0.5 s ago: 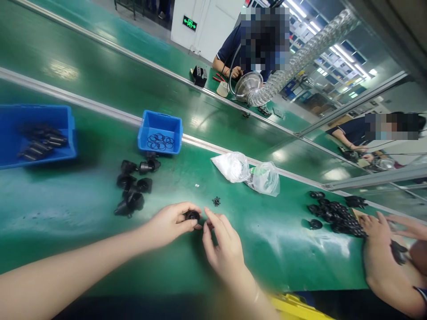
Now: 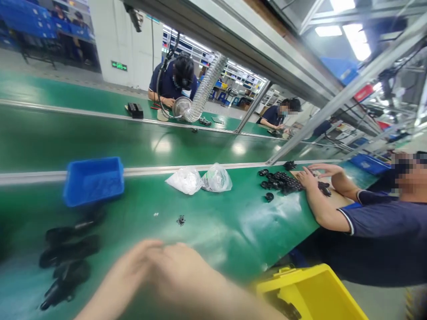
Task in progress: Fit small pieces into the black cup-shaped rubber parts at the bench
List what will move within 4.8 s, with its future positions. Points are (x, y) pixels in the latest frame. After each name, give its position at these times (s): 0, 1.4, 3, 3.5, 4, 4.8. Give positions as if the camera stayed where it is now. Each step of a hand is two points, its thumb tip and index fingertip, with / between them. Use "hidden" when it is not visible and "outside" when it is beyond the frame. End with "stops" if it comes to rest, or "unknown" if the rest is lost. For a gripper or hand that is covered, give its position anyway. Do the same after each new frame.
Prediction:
left hand: (156, 258)/(161, 246) (106, 223)/(105, 208) unknown
right hand: (155, 281)/(147, 256) (155, 216)/(156, 217) (155, 261)/(165, 260) (160, 258)/(163, 257) (159, 253)/(164, 255) (164, 234)/(161, 234)

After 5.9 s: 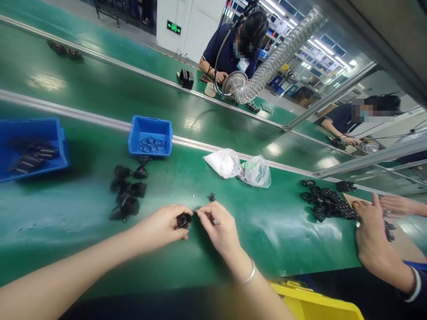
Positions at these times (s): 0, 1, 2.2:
right hand: (200, 214)/(198, 217) (189, 228)/(181, 223) (193, 219)/(191, 220)

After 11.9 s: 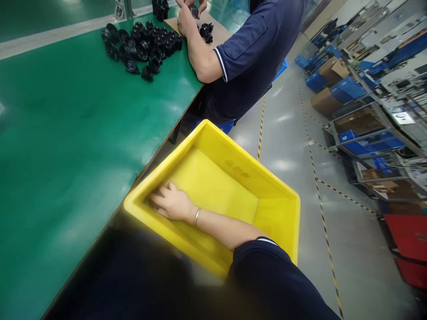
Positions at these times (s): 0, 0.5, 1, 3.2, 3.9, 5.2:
handful of black rubber parts: (155, 199) (173, 184) (122, 192) hidden hidden hidden
right hand: (157, 210)/(151, 198) (169, 190)/(167, 180) (103, 207)/(100, 188) (64, 249)/(41, 253) outside outside

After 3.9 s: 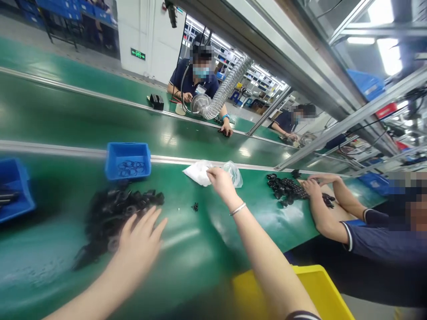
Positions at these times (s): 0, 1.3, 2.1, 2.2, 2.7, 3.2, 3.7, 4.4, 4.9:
black cup-shaped rubber part: hidden hidden hidden hidden hidden hidden (173, 230) (168, 233) (175, 241)
left hand: (162, 235)/(168, 222) (156, 235)/(164, 225) (156, 236)/(163, 224) (156, 235)/(163, 224) (151, 236)/(156, 224) (164, 199)/(162, 200) (175, 220)/(178, 226) (175, 217)/(177, 226) (182, 246)/(184, 239)
right hand: (209, 175)/(205, 174) (203, 170)/(205, 172) (176, 203)/(175, 200) (175, 203)/(175, 199) (187, 200)/(184, 203) (190, 224)/(188, 222) (190, 225)/(187, 223) (198, 216)/(196, 219) (192, 221)/(192, 224)

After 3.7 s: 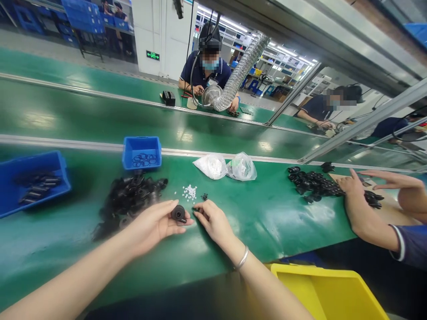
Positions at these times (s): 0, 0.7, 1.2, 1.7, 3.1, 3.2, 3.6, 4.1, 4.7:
black cup-shaped rubber part: (178, 213) (174, 215) (181, 224) (179, 223) (181, 223) (181, 223) (181, 223) (180, 223) (178, 221)
left hand: (180, 204)/(183, 210) (180, 203)/(183, 211) (188, 230)/(190, 225) (180, 232)/(188, 218) (185, 229)/(190, 218) (185, 229)/(190, 218) (185, 230)/(191, 218) (182, 231)/(189, 219) (180, 230)/(188, 215)
right hand: (197, 213)/(195, 211) (206, 205)/(204, 208) (200, 209)/(199, 213) (186, 229)/(180, 226) (206, 203)/(203, 202) (206, 204)/(204, 202) (206, 202)/(203, 203) (186, 222)/(183, 223) (188, 235)/(178, 219)

